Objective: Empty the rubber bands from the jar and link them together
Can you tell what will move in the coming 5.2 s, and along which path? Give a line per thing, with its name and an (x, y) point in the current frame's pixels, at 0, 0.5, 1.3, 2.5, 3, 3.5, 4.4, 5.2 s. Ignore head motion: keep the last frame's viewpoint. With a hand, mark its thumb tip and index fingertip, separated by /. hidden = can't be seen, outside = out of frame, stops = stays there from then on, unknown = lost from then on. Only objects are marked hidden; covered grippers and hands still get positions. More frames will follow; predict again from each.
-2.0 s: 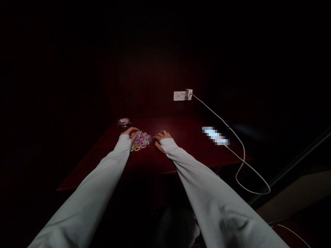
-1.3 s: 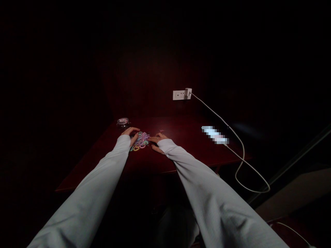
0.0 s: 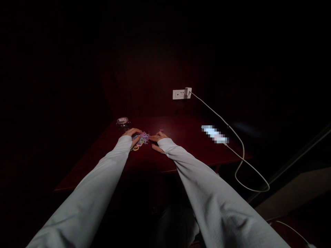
right hand: (150, 145)/(146, 139) (150, 146)/(146, 138) (150, 146)/(143, 133) (149, 146)/(143, 136) (150, 145)/(144, 137) (151, 143)/(146, 137) (154, 140)/(150, 131) (154, 140)/(148, 129)

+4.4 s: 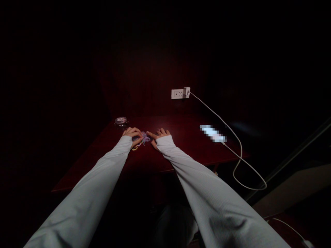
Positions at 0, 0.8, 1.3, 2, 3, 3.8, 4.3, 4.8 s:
left hand: (142, 137)/(142, 138) (142, 136)/(141, 137) (143, 137)/(142, 138) (145, 140)/(145, 140) (136, 131)/(137, 133) (134, 131)/(135, 132) (133, 130)/(131, 131) (133, 129)/(131, 133)
right hand: (152, 140)/(148, 131) (153, 140)/(147, 129) (150, 139)/(147, 133) (146, 141)/(148, 139) (163, 130)/(164, 131) (164, 134)/(163, 132) (163, 135)/(161, 132) (162, 135)/(160, 129)

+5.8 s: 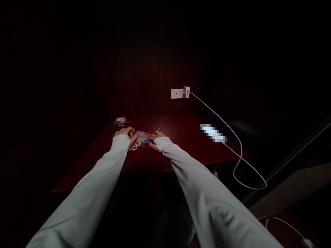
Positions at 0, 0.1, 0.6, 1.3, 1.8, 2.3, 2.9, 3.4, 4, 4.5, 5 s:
left hand: (136, 134)/(134, 134) (136, 133)/(134, 134) (136, 134)/(136, 132) (138, 133)/(139, 133) (138, 133)/(139, 134) (140, 134)/(139, 135) (142, 138)/(141, 138) (143, 137)/(142, 138) (141, 135)/(142, 136) (143, 136)/(144, 140) (144, 137)/(142, 141)
right hand: (149, 142)/(145, 137) (149, 143)/(145, 138) (148, 141)/(143, 134) (147, 141)/(140, 135) (148, 141)/(142, 136) (149, 141)/(142, 137) (144, 139)/(143, 133) (146, 136)/(147, 135) (149, 132)/(150, 133) (146, 135)/(147, 136) (147, 134)/(148, 135)

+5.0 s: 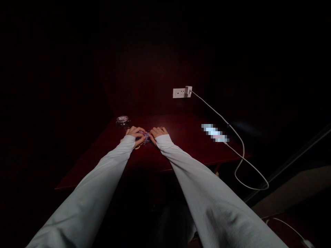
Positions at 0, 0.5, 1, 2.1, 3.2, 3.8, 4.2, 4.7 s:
left hand: (146, 137)/(144, 140) (145, 137)/(143, 140) (145, 137)/(144, 140) (120, 125)/(124, 128) (139, 142)/(138, 133) (137, 138)/(137, 135) (136, 134)/(135, 131) (135, 134)/(135, 129)
right hand: (148, 134)/(150, 134) (152, 132)/(153, 132) (149, 135)/(150, 136) (159, 125)/(161, 126) (148, 140)/(145, 137) (151, 138)/(150, 137) (151, 137)/(150, 136) (148, 140)/(144, 137)

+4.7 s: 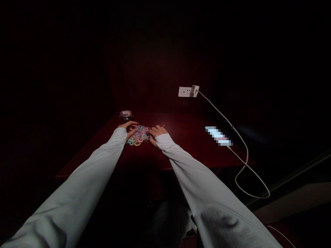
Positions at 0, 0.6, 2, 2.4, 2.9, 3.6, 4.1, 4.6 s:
left hand: (137, 129)/(138, 124) (137, 135)/(140, 126) (138, 132)/(140, 129) (135, 125)/(140, 128) (132, 122)/(138, 126) (140, 130)/(140, 131) (140, 132)/(139, 132) (141, 133)/(140, 133)
right hand: (149, 136)/(146, 133) (149, 136)/(147, 134) (140, 146)/(136, 140) (139, 148)/(134, 141) (140, 141)/(137, 133) (144, 136)/(139, 129) (144, 139)/(139, 129) (143, 140)/(138, 129)

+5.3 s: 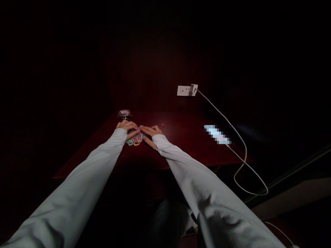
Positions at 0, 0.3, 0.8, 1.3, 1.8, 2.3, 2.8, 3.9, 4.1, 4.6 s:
left hand: (139, 129)/(138, 131) (139, 129)/(137, 131) (138, 131)/(136, 131) (139, 131)/(138, 131) (141, 132)/(140, 133) stops
right hand: (143, 137)/(138, 128) (142, 137)/(138, 128) (143, 136)/(139, 126) (142, 137)/(138, 128) (144, 136)/(143, 132) (143, 138)/(145, 134) stops

